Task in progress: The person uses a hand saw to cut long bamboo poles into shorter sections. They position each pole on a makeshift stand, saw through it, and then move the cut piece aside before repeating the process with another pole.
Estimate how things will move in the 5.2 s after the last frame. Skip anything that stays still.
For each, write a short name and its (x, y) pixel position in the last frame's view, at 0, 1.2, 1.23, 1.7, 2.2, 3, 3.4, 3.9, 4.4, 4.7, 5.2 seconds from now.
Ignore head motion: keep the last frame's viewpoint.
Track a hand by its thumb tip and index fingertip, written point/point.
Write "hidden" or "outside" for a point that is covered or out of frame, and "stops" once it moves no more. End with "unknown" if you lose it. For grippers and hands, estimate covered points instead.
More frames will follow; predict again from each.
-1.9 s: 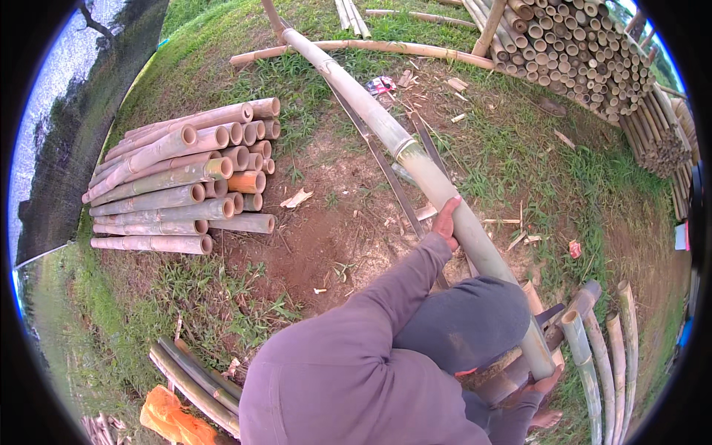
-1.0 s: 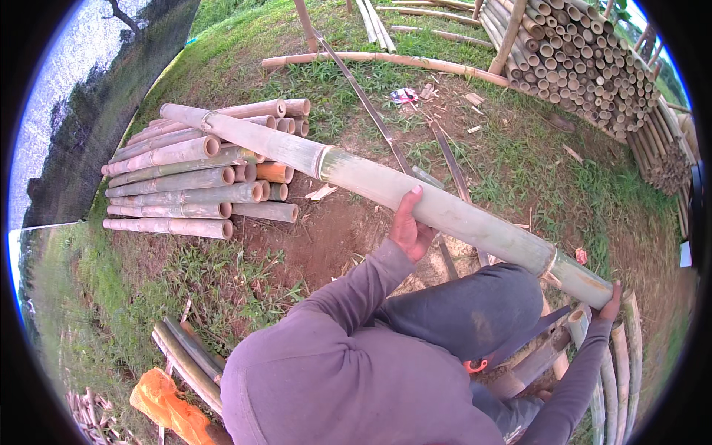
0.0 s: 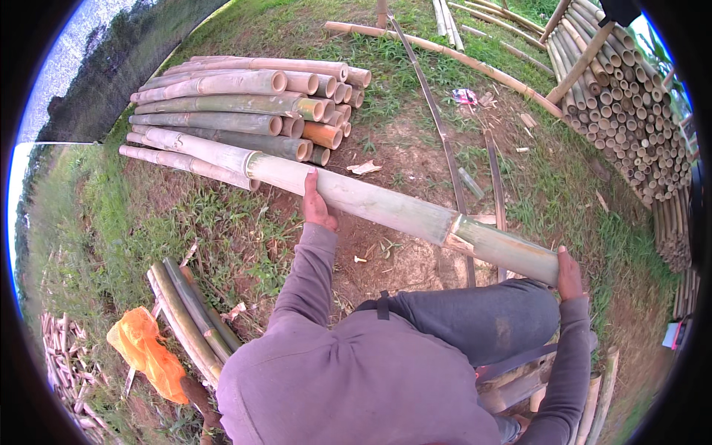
pale cut bamboo section: (298, 178) (270, 230) (272, 229) (214, 180) (235, 178) hidden hidden (316, 196) stops
long green bamboo pole: (560, 427) (560, 427) (560, 427) (560, 427) (560, 427) (560, 427) (561, 425) (564, 363) (535, 268) (538, 263) (520, 251)
left hand: (311, 170)/(320, 168) (325, 245)/(298, 261) (325, 245)/(299, 261) (243, 168)/(217, 177) (313, 227)/(305, 206) (560, 314)/(577, 305) (549, 373)/(568, 366) (522, 176)/(546, 173) (509, 219)/(492, 214) (542, 230)/(524, 230) (531, 211)/(522, 212)
right hand: (564, 248)/(556, 255) (493, 360)/(502, 352) (492, 361)/(500, 354) (499, 381)/(499, 381) (481, 383)/(483, 384) (474, 366)/(476, 364) (473, 370)/(474, 366) (546, 441)/(537, 427) (547, 326)/(550, 324) (546, 383)/(570, 380) (554, 373)/(574, 364)

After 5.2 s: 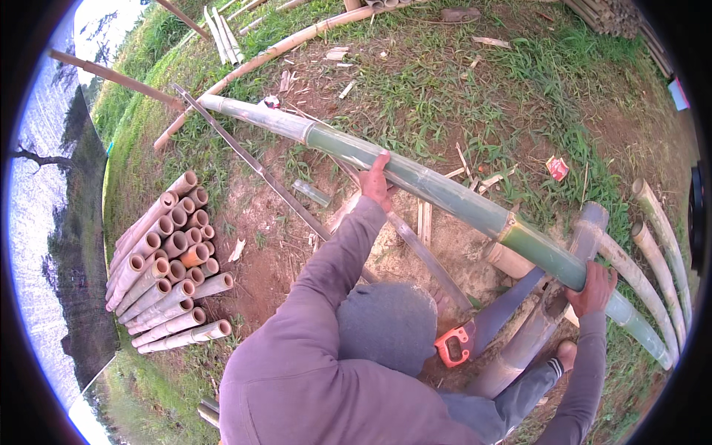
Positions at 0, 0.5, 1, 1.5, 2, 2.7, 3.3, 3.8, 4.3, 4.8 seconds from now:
long green bamboo pole: (428, 185) (436, 199) (549, 283) stops
thin split bamboo strip: (267, 176) (285, 191) (297, 199) (319, 187) (345, 185) (407, 213) (481, 240) stops
hand saw with orange handle: (485, 324) (485, 324) (485, 324) (485, 324) (485, 324) (485, 324) (485, 324) (468, 306) (487, 418) (524, 365)
left hand: (383, 151)/(385, 155) (318, 203)/(288, 205) (302, 196)/(300, 191) (362, 212)/(358, 200) (402, 218)/(400, 206) (434, 241)/(433, 232) (459, 233)/(480, 222) (460, 224)/(480, 213) stops
right hand: (570, 286)/(590, 262) (501, 269)/(525, 243) (415, 298)/(426, 274) (459, 298)/(476, 276) (498, 309)/(514, 288) (531, 313)/(546, 299) (517, 311)/(530, 302) (429, 346)/(442, 336) outside (502, 399)/(521, 396)

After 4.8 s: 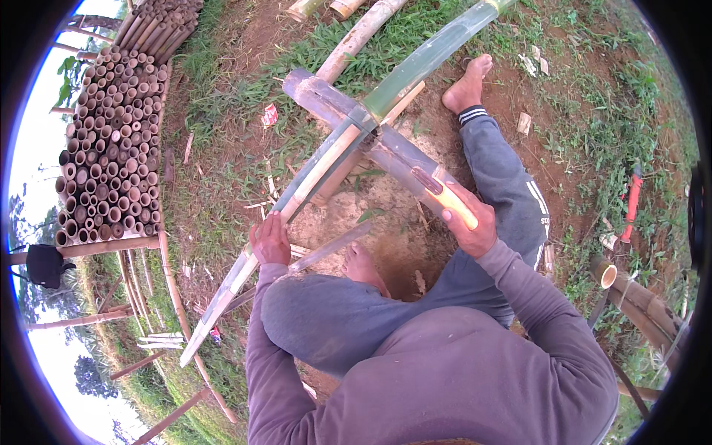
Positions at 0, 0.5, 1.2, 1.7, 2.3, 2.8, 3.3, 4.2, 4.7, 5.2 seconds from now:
long green bamboo pole: (328, 149) (328, 149) (328, 149) (328, 159) (303, 192) (303, 193) (303, 191) (316, 178) stops
thin split bamboo strip: (270, 228) (269, 226) (288, 285) (305, 278) stops
hand saw with orange handle: (421, 176) (413, 171) (386, 152) (395, 138) (366, 170) (401, 204) (369, 180) (345, 159) (332, 149) (334, 147)
left hand: (282, 227)/(276, 211) (283, 229)/(276, 213) (316, 273)/(298, 251) (303, 216)/(288, 193) (287, 245)/(271, 221) (296, 236)/(279, 215) (293, 236)/(278, 217) (294, 233)/(275, 209) (305, 217)/(286, 197) (307, 217)/(288, 194)
right hand: (445, 212)/(450, 184) (440, 206)/(442, 181) (414, 186)/(417, 161) (424, 180)/(429, 154) (395, 208)/(398, 180) (424, 243)/(429, 213) (398, 217)/(402, 190) (369, 196)/(378, 168) (354, 189)/(367, 178) (359, 180)/(370, 175)

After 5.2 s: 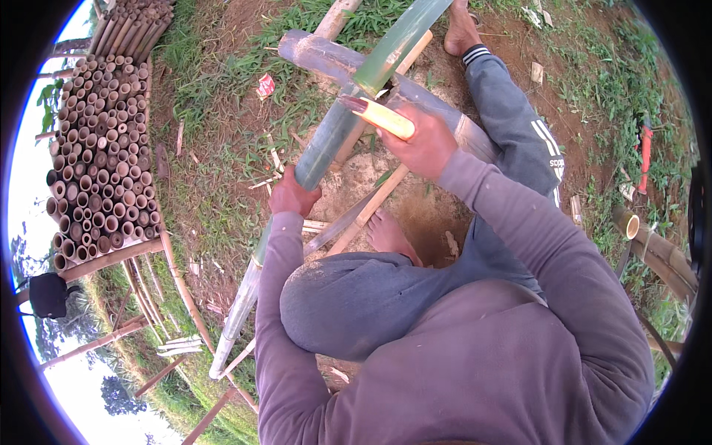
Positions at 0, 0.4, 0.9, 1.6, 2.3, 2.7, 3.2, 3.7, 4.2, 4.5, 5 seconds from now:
hand saw with orange handle: (346, 100) (433, 163) (444, 171) (361, 110) (348, 109) (371, 123) (365, 123) (364, 122) (419, 164) (377, 124) (342, 102)
right hand: (381, 132)/(392, 126) (472, 212)/(481, 203) (475, 215)/(482, 209) (401, 149)/(411, 146) (382, 140)/(390, 119) (417, 165)/(417, 129) (412, 166)/(413, 131) (409, 167)/(412, 130) (434, 192)/(440, 156) (419, 172)/(422, 137) (373, 135)/(379, 105)

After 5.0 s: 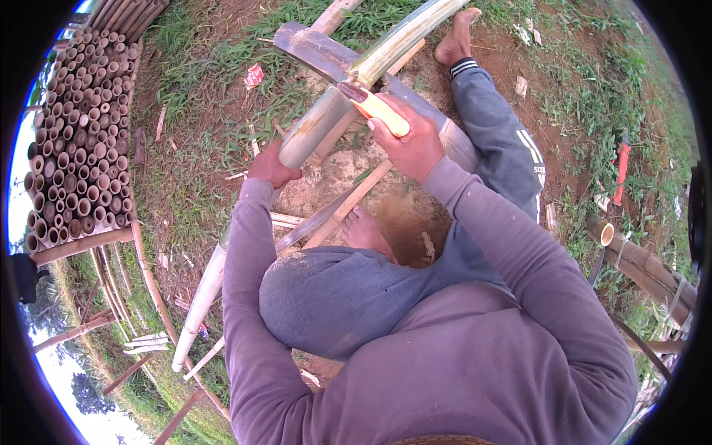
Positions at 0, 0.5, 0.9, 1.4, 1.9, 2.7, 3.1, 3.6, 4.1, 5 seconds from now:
hand saw with orange handle: (345, 88) (415, 140) (438, 160) (417, 147) (417, 145) (343, 88) (404, 140) (419, 147) (424, 157) (346, 90)
right hand: (371, 124)/(380, 96) (442, 179)/(448, 146) (465, 203)/(472, 168) (443, 190)/(451, 154) (448, 192)/(455, 157) (373, 124)/(379, 98) (432, 177)/(437, 145) (443, 187)/(449, 155) (449, 195)/(454, 162) (372, 124)/(378, 99)

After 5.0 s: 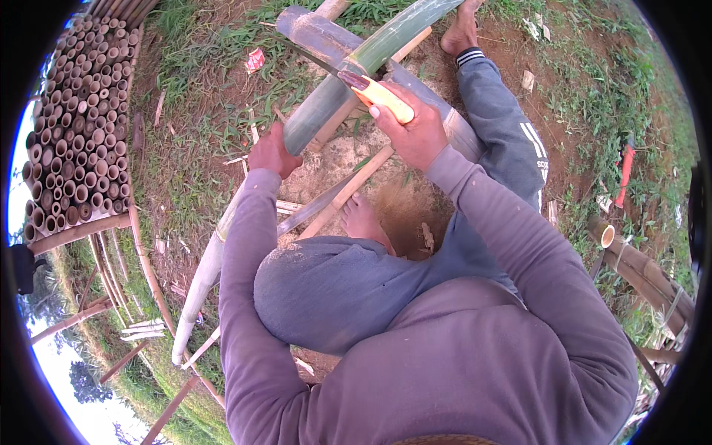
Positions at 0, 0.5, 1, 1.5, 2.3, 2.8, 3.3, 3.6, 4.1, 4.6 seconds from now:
hand saw with orange handle: (344, 76) (344, 77) (423, 147) (426, 148) (341, 75) (389, 122) (360, 90) (345, 85) (357, 89) (367, 99)
right hand: (370, 110)/(377, 85) (374, 114)/(382, 87) (449, 186)/(452, 155) (445, 185)/(452, 153) (372, 112)/(378, 86) (418, 163)/(425, 132) (392, 136)/(398, 106) (376, 127)/(382, 97) (395, 130)/(398, 102) (401, 140)/(405, 110)

